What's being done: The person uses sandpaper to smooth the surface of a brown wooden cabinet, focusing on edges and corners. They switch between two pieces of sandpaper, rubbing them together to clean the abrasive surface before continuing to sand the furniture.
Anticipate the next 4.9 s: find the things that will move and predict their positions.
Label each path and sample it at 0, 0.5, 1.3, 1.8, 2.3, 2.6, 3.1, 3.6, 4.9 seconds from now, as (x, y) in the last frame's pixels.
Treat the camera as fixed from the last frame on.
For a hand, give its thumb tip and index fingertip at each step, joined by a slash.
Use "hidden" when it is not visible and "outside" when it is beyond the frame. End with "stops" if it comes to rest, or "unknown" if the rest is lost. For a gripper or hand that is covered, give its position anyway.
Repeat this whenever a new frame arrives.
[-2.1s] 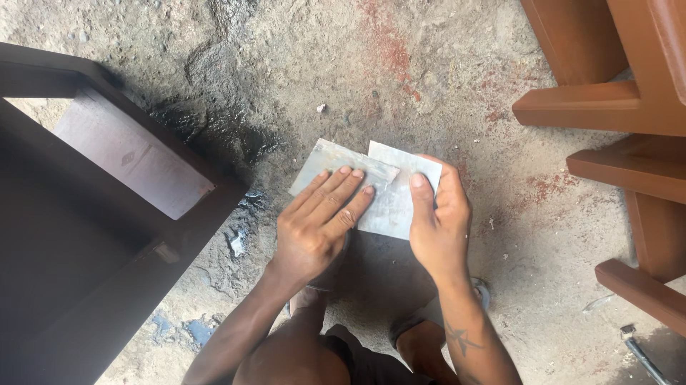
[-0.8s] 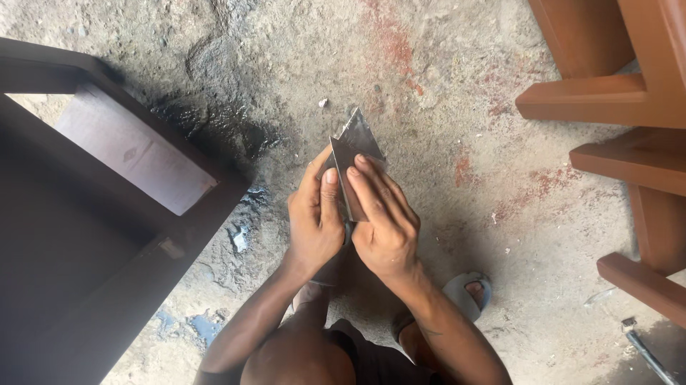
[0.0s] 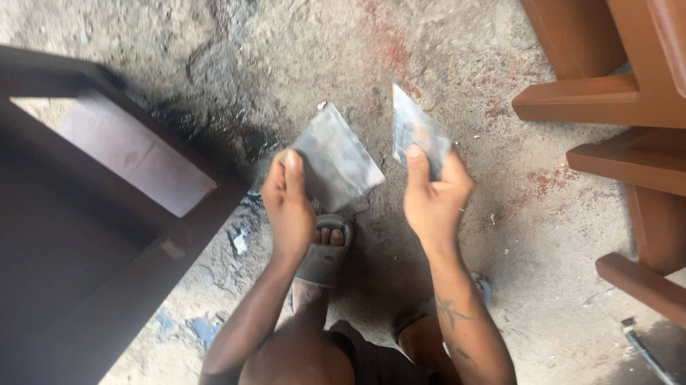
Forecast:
thin gray rectangular scraper sheet: (334, 158) (335, 146) (315, 154) (307, 143) (341, 144) (353, 151) (321, 168) (328, 165) (302, 164)
thin gray rectangular scraper sheet: (418, 134) (343, 188) (329, 196) (346, 193) (340, 186) (362, 178) (362, 158) (348, 187) (344, 153)
left hand: (293, 160)/(310, 165) (302, 173)/(320, 158) (284, 188)/(304, 175) (271, 177)/(287, 158) (307, 168)/(323, 168) (333, 192)/(340, 173) (315, 182)/(316, 167) (309, 186)/(312, 171) (305, 178)/(306, 160)
right hand: (412, 151)/(414, 132) (370, 208)/(354, 181) (347, 218)/(327, 173) (372, 195)/(359, 169) (357, 202)/(342, 175) (349, 184)/(361, 158) (350, 174)/(364, 146) (331, 196)/(352, 168) (311, 191)/(339, 153)

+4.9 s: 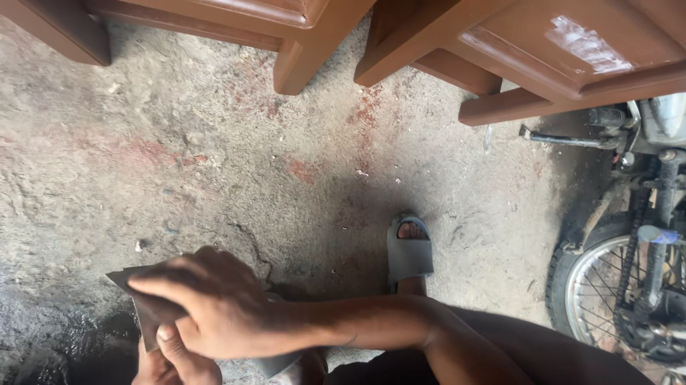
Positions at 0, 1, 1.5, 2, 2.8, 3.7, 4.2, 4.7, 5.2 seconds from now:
thin gray rectangular scraper sheet: (152, 315) (164, 308) (150, 305) (145, 316) (171, 303) (177, 299) (210, 347) (196, 329) (198, 293)
thin gray rectangular scraper sheet: (152, 292) (158, 358) (175, 354) (177, 360) (184, 307) (202, 375) (181, 325) (232, 216) (203, 214)
left hand: (161, 327)/(159, 302) (152, 349)/(157, 328) (140, 346)/(148, 326) (135, 367)/(150, 346) (182, 342)/(177, 320) (194, 303)/(211, 299) (209, 315)/(230, 324) (155, 317)/(185, 306) (199, 303)/(185, 279)
right hand: (161, 345)/(138, 306) (182, 349)/(143, 332) (193, 342)/(143, 334) (212, 353)/(155, 345) (198, 312)/(163, 297) outside (205, 351)/(165, 337) (238, 214)/(221, 180) (171, 201)/(184, 158)

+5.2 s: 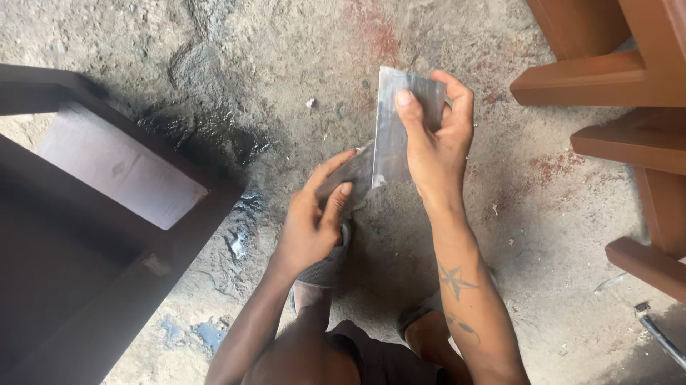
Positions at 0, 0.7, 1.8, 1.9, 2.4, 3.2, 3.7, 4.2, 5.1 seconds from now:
thin gray rectangular scraper sheet: (352, 179) (326, 185) (319, 194) (319, 192) (330, 187) (341, 214) (338, 227) (342, 227) (318, 205)
thin gray rectangular scraper sheet: (405, 126) (376, 143) (382, 180) (382, 172) (396, 159) (395, 119) (397, 132) (396, 146) (367, 203)
left hand: (347, 186)/(351, 159) (328, 191)/(336, 168) (316, 177)/(316, 169) (333, 187)/(323, 172) (345, 188)/(339, 162) (331, 217)/(350, 189) (330, 229)/(345, 200) (335, 228)/(349, 201) (320, 199)/(327, 179)
right hand: (406, 97)/(436, 74) (374, 123)/(417, 90) (410, 203)/(384, 213) (408, 197)/(382, 203) (412, 152)/(415, 123) (402, 97)/(441, 74) (407, 115)/(449, 95) (405, 127)/(445, 104) (366, 187)/(394, 158)

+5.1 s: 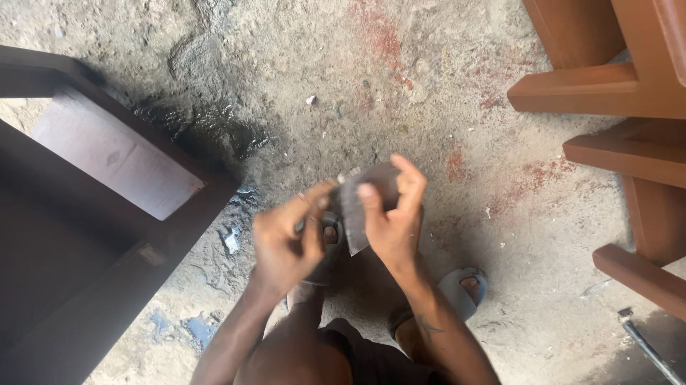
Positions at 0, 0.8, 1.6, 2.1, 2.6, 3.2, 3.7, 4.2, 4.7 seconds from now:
thin gray rectangular scraper sheet: (319, 205) (311, 163) (333, 158) (326, 161) (330, 185) (328, 184) (329, 182) (305, 163) (310, 150)
thin gray rectangular scraper sheet: (367, 205) (390, 196) (397, 201) (390, 184) (404, 177) (388, 154) (394, 175) (353, 212) (415, 161)
left hand: (321, 199)/(329, 179) (327, 194)/(336, 177) (327, 166)/(343, 163) (328, 177)/(339, 167) (326, 170)/(325, 172) (347, 181)/(331, 171) (307, 165)/(320, 159) (292, 159)/(306, 149) (297, 158)/(311, 137)
right hand: (366, 190)/(395, 162) (391, 187)/(404, 184) (398, 183)/(399, 177) (409, 179)/(416, 179) (413, 183)/(407, 175) (426, 163)/(422, 136) (397, 195)/(404, 184) (354, 230)/(365, 224) (419, 167)/(417, 151)

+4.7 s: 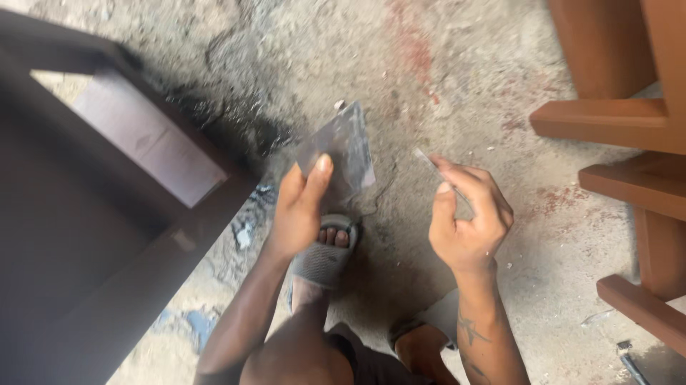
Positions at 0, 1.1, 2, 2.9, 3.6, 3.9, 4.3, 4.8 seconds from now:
thin gray rectangular scraper sheet: (337, 156) (361, 178) (350, 192) (356, 175) (354, 196) (363, 183) (364, 178) (342, 176)
thin gray rectangular scraper sheet: (442, 176) (404, 199) (379, 221) (355, 283) (353, 270) (357, 252) (369, 221) (336, 256)
left hand: (325, 163)/(338, 144) (322, 206)/(345, 149) (265, 195)/(375, 142) (270, 205)/(361, 109) (284, 254)/(349, 149) (285, 247)/(360, 129) (253, 205)/(372, 126) (231, 230)/(348, 120)
right hand: (445, 182)/(446, 167) (419, 198)/(413, 184) (391, 225)/(382, 203) (348, 263)/(356, 255) (349, 232)/(361, 222) (357, 237)/(363, 219) (362, 222)/(364, 210) (343, 227)/(342, 213)

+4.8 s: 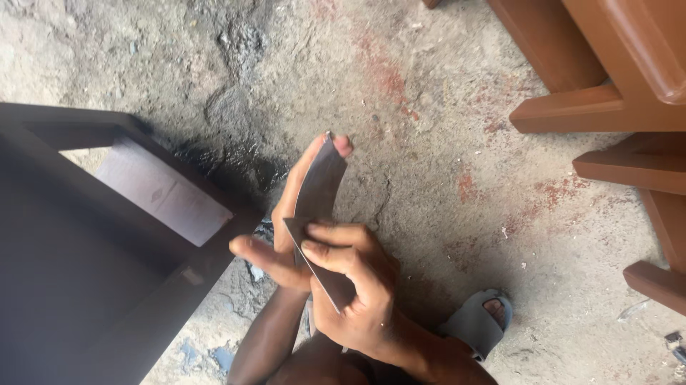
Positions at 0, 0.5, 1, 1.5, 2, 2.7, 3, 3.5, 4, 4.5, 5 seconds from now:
thin gray rectangular scraper sheet: (319, 192) (311, 207) (314, 197) (329, 197) (318, 188) (315, 200) (312, 206) (314, 188) (316, 191) (322, 200) (321, 200)
thin gray rectangular scraper sheet: (322, 264) (331, 197) (332, 216) (346, 180) (326, 235) (343, 206) (345, 209) (308, 270) (337, 207) (359, 187) (396, 231)
left hand: (222, 251)/(322, 142) (238, 245)/(320, 152) (242, 250)/(311, 147) (251, 245)/(322, 144) (226, 238)/(316, 146) (218, 216)/(328, 145) (216, 228)/(320, 146) (204, 214)/(322, 140) (220, 198)/(338, 145) (231, 194)/(334, 147) (235, 169)/(330, 135)
right hand: (326, 238)/(320, 225) (330, 216)/(325, 199) (333, 218)/(329, 200) (342, 199)/(340, 179) (334, 220)/(328, 204) (327, 219)/(322, 206) (332, 215)/(328, 198) (313, 242)/(307, 228) (325, 214)/(323, 197) (366, 191)/(362, 172) (411, 224)/(393, 198)

